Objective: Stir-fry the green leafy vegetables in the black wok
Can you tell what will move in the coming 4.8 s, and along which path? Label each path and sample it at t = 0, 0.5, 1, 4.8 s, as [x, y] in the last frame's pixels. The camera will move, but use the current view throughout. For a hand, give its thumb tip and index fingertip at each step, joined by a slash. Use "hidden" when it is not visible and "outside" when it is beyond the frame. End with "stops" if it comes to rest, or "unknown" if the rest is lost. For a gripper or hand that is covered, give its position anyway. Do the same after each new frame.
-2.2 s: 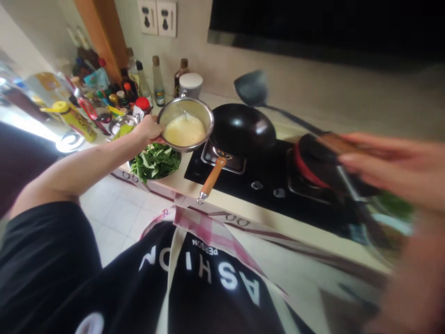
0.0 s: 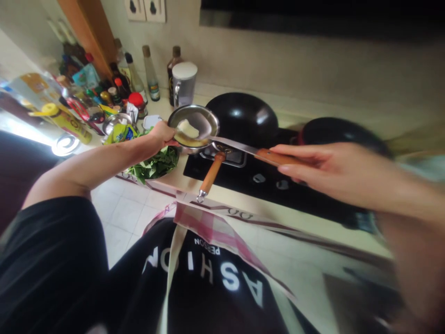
metal spatula with wooden handle: [235, 146] [252, 142] [267, 138] hidden
left hand: [177, 135]/[180, 129] [176, 132]/[176, 123] [173, 127]/[174, 121] [175, 134]/[177, 126]

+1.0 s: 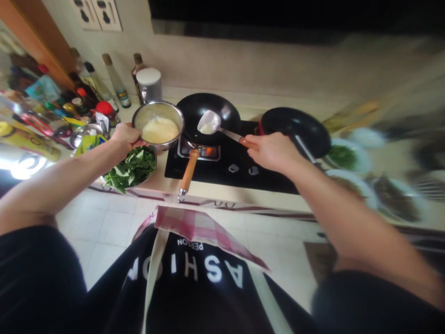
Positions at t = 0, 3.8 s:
steel bowl of lard: [158, 125] [163, 134]

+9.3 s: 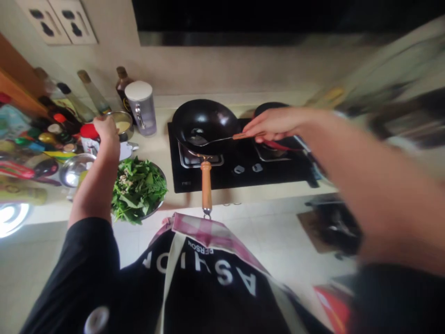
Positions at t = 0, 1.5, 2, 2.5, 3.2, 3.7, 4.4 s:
left hand: [116, 116]/[115, 113] outside/[89, 321] outside outside outside outside outside

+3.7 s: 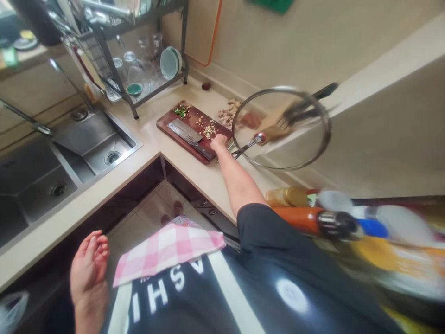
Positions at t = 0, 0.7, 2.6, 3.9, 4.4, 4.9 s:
pinch of chopped garlic: [209, 131] [207, 135] hidden hidden hidden outside
left hand: [103, 237]/[101, 236] [124, 195]/[123, 196] [208, 203]/[207, 195] outside unknown

